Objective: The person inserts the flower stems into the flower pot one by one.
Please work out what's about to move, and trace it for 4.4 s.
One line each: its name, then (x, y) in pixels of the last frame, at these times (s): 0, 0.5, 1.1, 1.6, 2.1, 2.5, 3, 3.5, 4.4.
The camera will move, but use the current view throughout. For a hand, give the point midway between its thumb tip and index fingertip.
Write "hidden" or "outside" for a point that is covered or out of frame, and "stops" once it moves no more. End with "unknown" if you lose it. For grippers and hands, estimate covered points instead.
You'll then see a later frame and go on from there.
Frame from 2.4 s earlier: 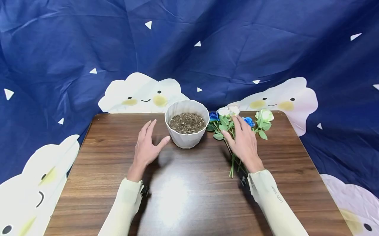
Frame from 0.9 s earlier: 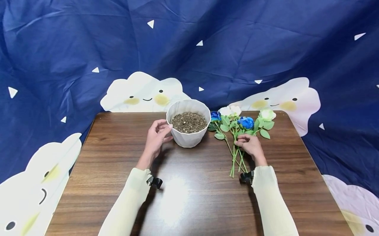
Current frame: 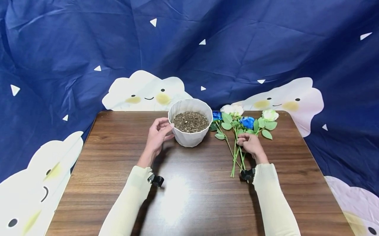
white rose: (234, 130) (235, 127) (237, 121) (238, 113) (248, 99) (248, 91) (243, 84) (237, 77) (212, 77)
right hand: (241, 139) (240, 133) (238, 127) (238, 119) (243, 108) (240, 100) (234, 95) (226, 91) (207, 93)

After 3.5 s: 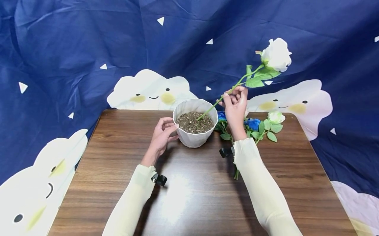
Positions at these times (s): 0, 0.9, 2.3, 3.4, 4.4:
white rose: (244, 77) (219, 77) (203, 80) (203, 77) (206, 76)
right hand: (233, 92) (213, 93) (202, 102) (204, 100) (232, 112)

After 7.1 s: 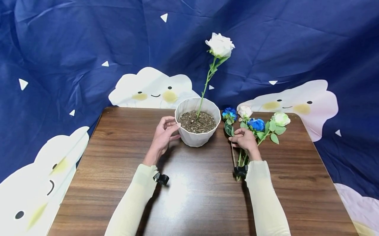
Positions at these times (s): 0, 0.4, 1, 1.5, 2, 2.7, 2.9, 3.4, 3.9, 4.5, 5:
dark blue rose: (231, 134) (229, 129) (233, 120) (240, 112) (245, 104) (243, 89) (239, 87) (221, 83) (208, 85) (195, 87) (190, 88)
right hand: (236, 136) (233, 129) (237, 122) (242, 115) (244, 108) (243, 92) (238, 92) (222, 88) (211, 89) (199, 92) (195, 96)

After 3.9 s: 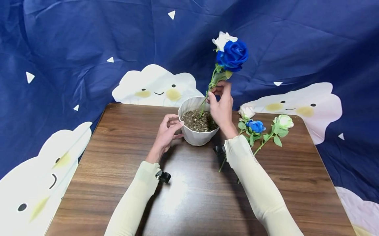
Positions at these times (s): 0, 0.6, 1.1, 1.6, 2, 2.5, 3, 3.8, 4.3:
dark blue rose: (214, 84) (200, 85) (195, 87) (195, 88) (191, 88) (193, 90) (190, 87) stops
right hand: (216, 88) (204, 91) (200, 95) (199, 96) (196, 99) (199, 100) (221, 103) (247, 118) (247, 128)

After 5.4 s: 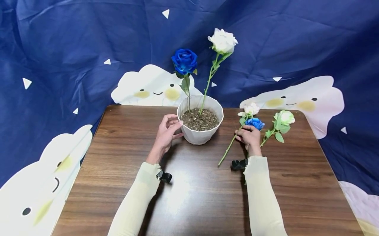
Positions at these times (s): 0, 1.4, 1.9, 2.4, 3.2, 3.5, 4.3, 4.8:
pale pink rose: (242, 127) (257, 110) (261, 107) (264, 100) (262, 91) (260, 86) (249, 82) (241, 81)
right hand: (244, 129) (257, 113) (259, 111) (261, 105) (258, 96) (256, 92) (245, 89) (235, 92)

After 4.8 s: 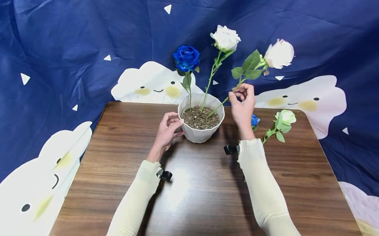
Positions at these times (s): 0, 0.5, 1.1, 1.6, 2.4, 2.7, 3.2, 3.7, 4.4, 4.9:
pale pink rose: (243, 79) (225, 76) (208, 78) (209, 80) (209, 82) (211, 82) (208, 78) stops
right hand: (237, 90) (221, 95) (211, 100) (212, 102) (213, 103) (213, 103) (215, 99) (238, 102) (257, 122) (254, 137)

